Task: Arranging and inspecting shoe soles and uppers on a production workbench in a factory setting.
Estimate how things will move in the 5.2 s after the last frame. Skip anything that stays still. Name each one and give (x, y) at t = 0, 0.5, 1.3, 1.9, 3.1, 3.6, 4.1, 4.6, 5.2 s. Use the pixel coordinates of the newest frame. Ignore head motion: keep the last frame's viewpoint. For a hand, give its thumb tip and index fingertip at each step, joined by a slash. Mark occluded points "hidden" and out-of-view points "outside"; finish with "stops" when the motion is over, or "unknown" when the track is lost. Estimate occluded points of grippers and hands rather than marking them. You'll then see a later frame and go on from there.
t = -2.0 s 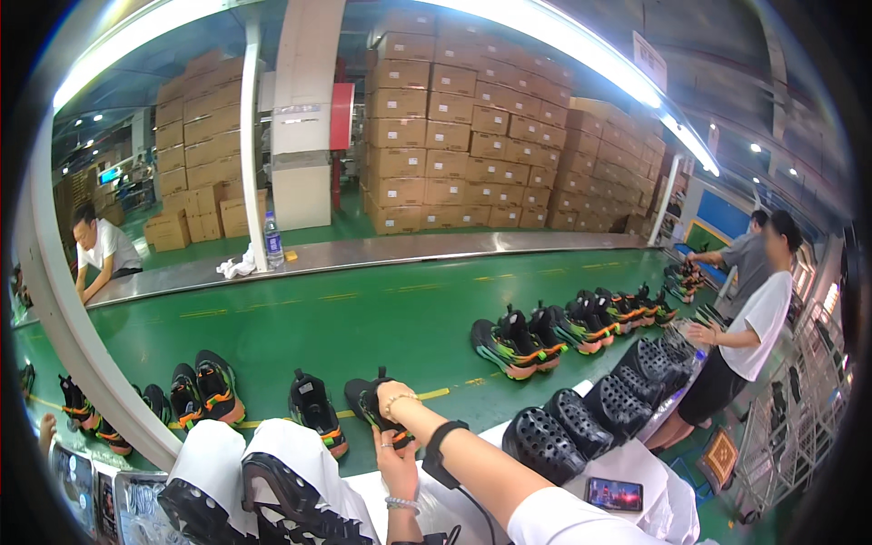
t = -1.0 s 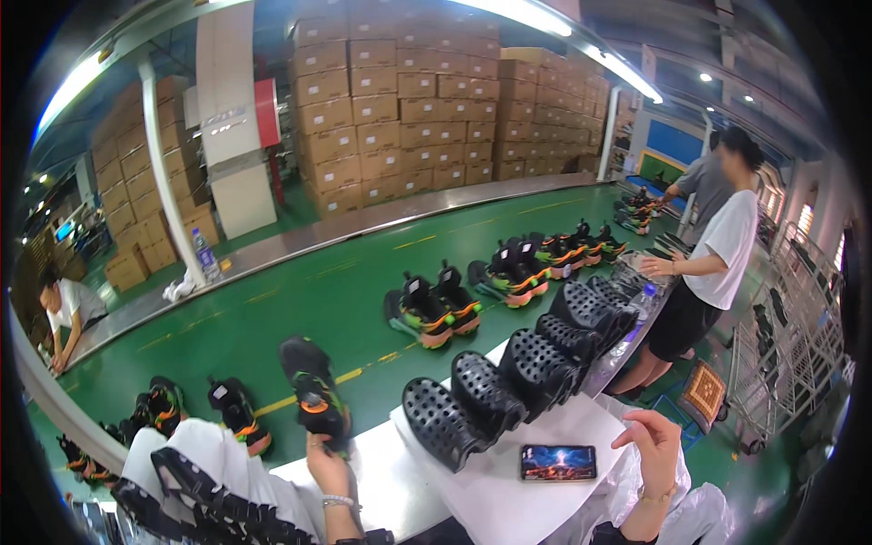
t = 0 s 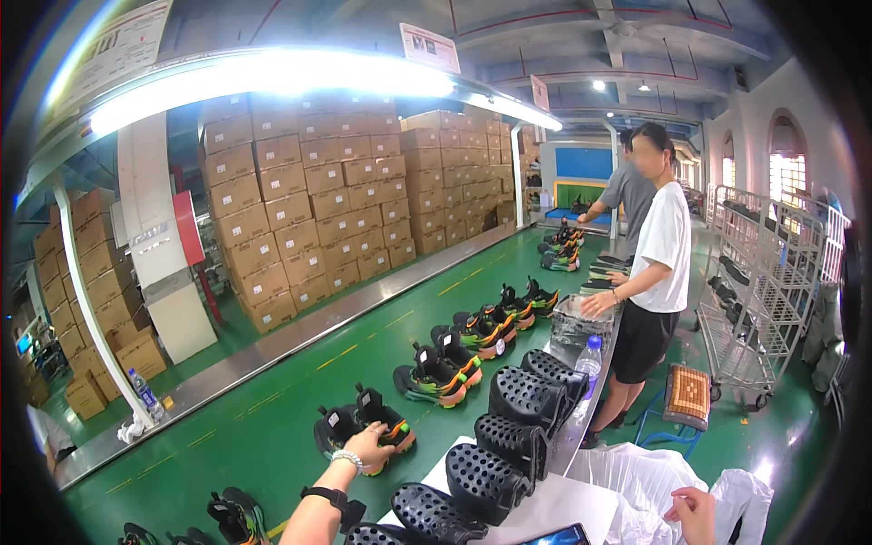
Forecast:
black sneaker with orange and green sole: (341, 435) (309, 476) (304, 491) (309, 504) (290, 520) (288, 520) (285, 521) (280, 516) (266, 516)
black sneaker with orange and green sole: (384, 417) (346, 465) (328, 492) stops
black perforated plastic shoe insert: (381, 537) (381, 537) (381, 537) outside (304, 495) (293, 500) (296, 504) hidden hidden
left hand: (393, 446)/(384, 425) (366, 488)/(355, 480) (328, 496)/(320, 495) (337, 520)/(335, 524) outside/(314, 537) outside/(308, 538) outside/(306, 541) outside/(303, 544) outside/(305, 537)
right hand: (677, 498)/(672, 494) (650, 498)/(646, 491) (662, 513)/(660, 503) outside (295, 514)/(317, 508) (291, 515)/(314, 505) (292, 518)/(313, 507) (294, 524)/(303, 518) (289, 542)/(297, 537)

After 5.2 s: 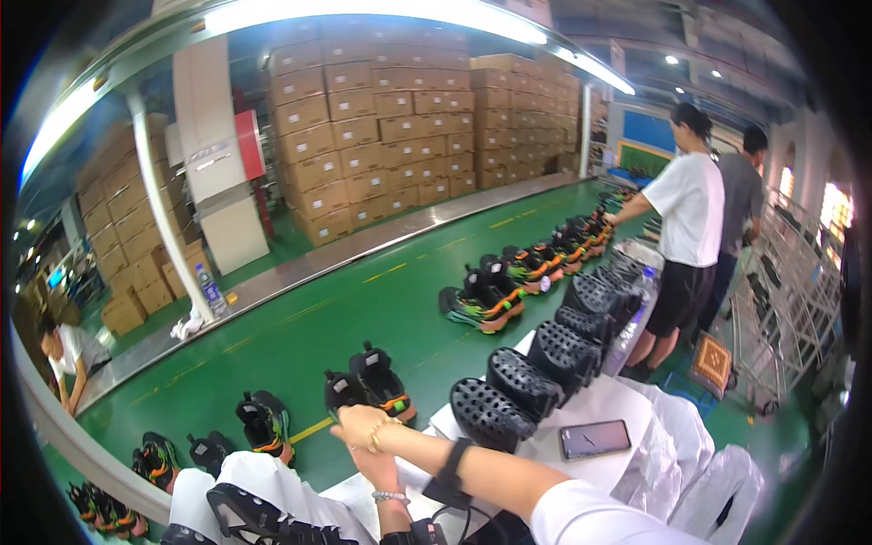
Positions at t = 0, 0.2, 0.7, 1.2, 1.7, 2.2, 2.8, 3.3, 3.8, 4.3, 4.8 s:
black sneaker with orange and green sole: (346, 395) (354, 389) (323, 414) stops
black sneaker with orange and green sole: (383, 383) (383, 383) (367, 385) (362, 395) (369, 403) (364, 400) (354, 408) (348, 409) (353, 407) (343, 407) (364, 405)
black perforated plastic shoe insert: (523, 381) (523, 381) (529, 386) (520, 382) (516, 338) (367, 395) (363, 395) (356, 396) (363, 396) hidden hidden
left hand: (401, 430)/(380, 419) (384, 401)/(372, 388) (377, 386)/(377, 394) (396, 400)/(395, 407) (400, 401)/(394, 402) (399, 421)/(378, 418) (394, 424)/(376, 423) (390, 427)/(372, 424) (387, 437)/(373, 432) (387, 456)/(376, 444) (390, 472)/(388, 457)
right hand: (367, 421)/(374, 417) (452, 410)/(448, 385) (533, 415)/(542, 385) (524, 411)/(546, 376) (529, 388)/(559, 338) (369, 402)/(380, 383) (370, 408)/(376, 392) (368, 412)/(373, 395) (365, 407)/(369, 399) (371, 471)/(380, 469) (522, 440)/(524, 410)

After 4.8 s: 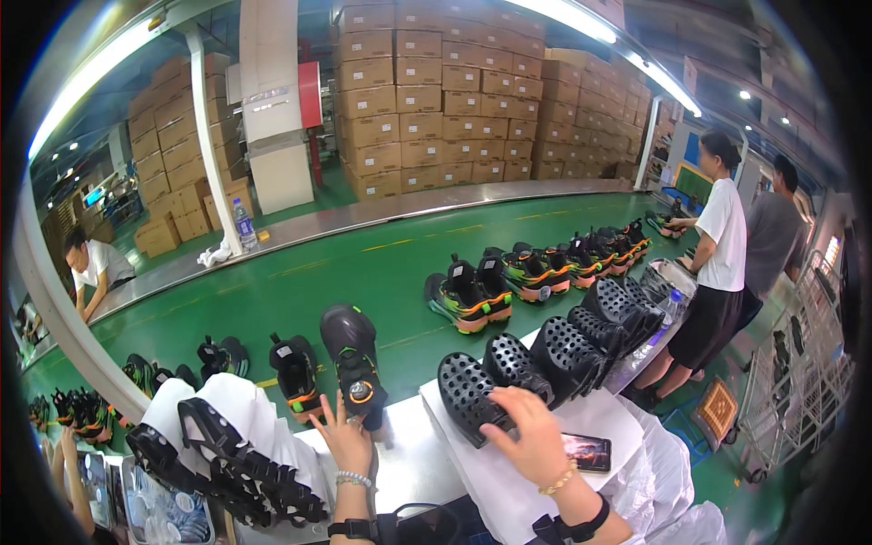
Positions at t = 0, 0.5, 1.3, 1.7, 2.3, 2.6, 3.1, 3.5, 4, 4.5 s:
black sneaker with orange and green sole: (353, 361) (308, 359) (276, 358) stops
black sneaker with orange and green sole: (456, 300) (456, 300) (441, 290) (396, 314) (365, 336) (345, 339) (334, 345) (349, 351) (371, 347) (360, 353)
black sneaker with orange and green sole: (490, 289) (490, 289) (477, 295) (434, 318) (402, 343) stops
black perforated plastic shoe insert: (470, 395) (470, 395) (470, 395) (470, 395) (470, 395) (470, 395) (470, 395) (462, 395) (477, 373) (371, 343)
left hand: (363, 431)/(365, 417) (327, 386)/(306, 371) (468, 320)/(464, 309) (433, 342)/(422, 337) (370, 355)/(367, 354) (369, 362)/(365, 360) (346, 371)/(343, 368) (361, 370)/(359, 370) (393, 361)/(386, 359) (388, 393)/(371, 376)
right hand: (487, 427)/(497, 397) (473, 436)/(492, 412) (469, 442)/(477, 423) (462, 441)/(475, 417) (469, 443)/(484, 417) (468, 445)/(481, 420) (461, 440)/(479, 415) (460, 439)/(497, 404) (487, 405)/(519, 378) (373, 359)/(389, 351)

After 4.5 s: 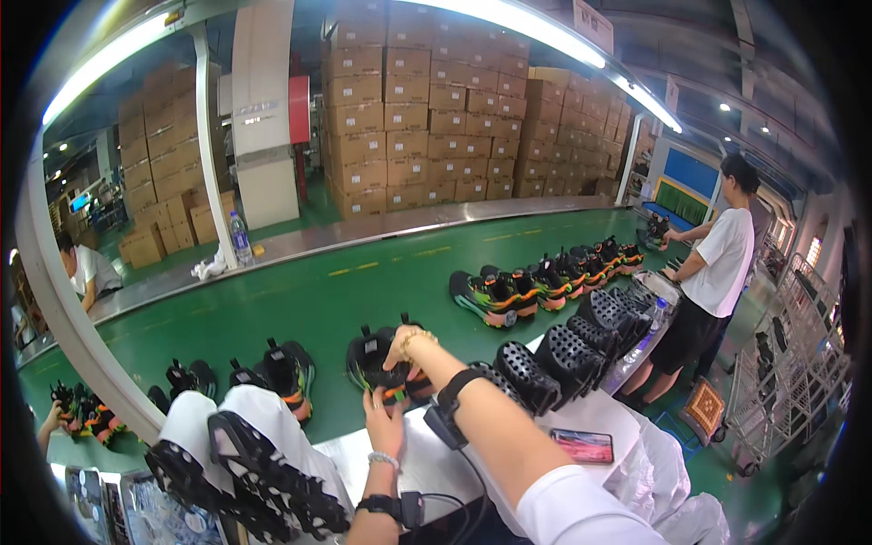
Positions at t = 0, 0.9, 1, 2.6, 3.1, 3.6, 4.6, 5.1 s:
black sneaker with orange and green sole: (371, 365) (361, 359) (363, 359) (313, 389) stops
black sneaker with orange and green sole: (413, 368) (413, 368) (413, 368) (373, 368) (376, 357) (369, 365) (360, 366) (359, 369)
black perforated plastic shoe insert: (526, 376) (526, 376) (526, 376) (533, 366) (388, 368) (372, 362) hidden hidden
left hand: (399, 404)/(383, 388) (366, 401)/(357, 391) (368, 401)/(358, 390) (397, 382)/(390, 386) (403, 401)/(383, 385) (398, 407)/(380, 393) (379, 402)/(366, 391) (376, 435)/(374, 426)
right hand: (388, 369)/(402, 362) (351, 379)/(355, 379) (349, 381)/(353, 380) (533, 399)/(558, 370) (396, 382)/(422, 369) (369, 381)/(383, 366) (365, 401)/(368, 396) (416, 466)/(405, 471)

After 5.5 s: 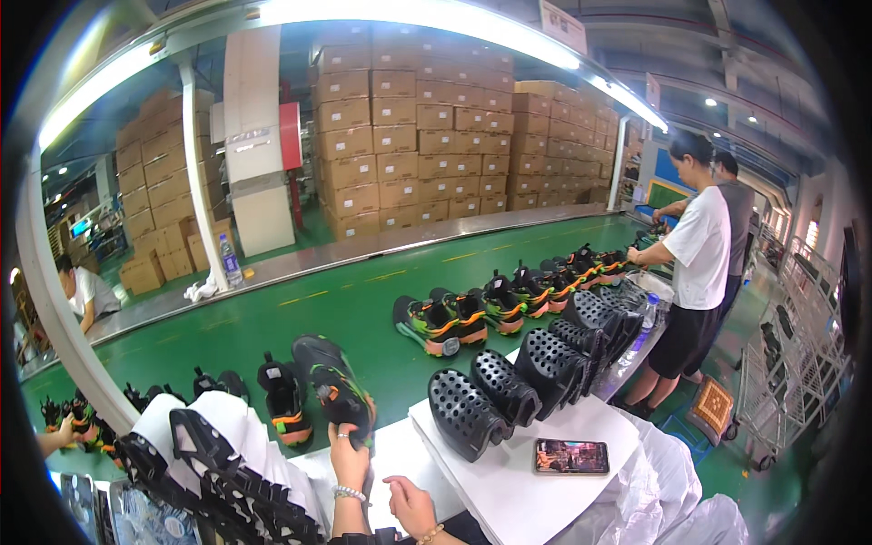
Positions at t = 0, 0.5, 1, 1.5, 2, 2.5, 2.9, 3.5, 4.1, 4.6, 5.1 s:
black sneaker with orange and green sole: (334, 386) (322, 380) (314, 378) (288, 398) stops
left hand: (357, 442)/(351, 428) (341, 416)/(320, 399) (340, 408)/(346, 407) (358, 407)/(378, 423) (344, 407)/(360, 407) (366, 406)/(376, 424) (388, 412)/(386, 432) (364, 408)/(374, 434) (363, 410)/(375, 416) (356, 407)/(375, 420) (364, 411)/(376, 418)
right hand: (392, 484)/(385, 482) (385, 486)/(379, 486) (405, 480)/(393, 483) (399, 482)/(388, 485) (406, 480)/(398, 474) (424, 469)/(409, 471) (420, 473)/(407, 477) (405, 482)/(393, 483) (387, 484)/(379, 483) stops

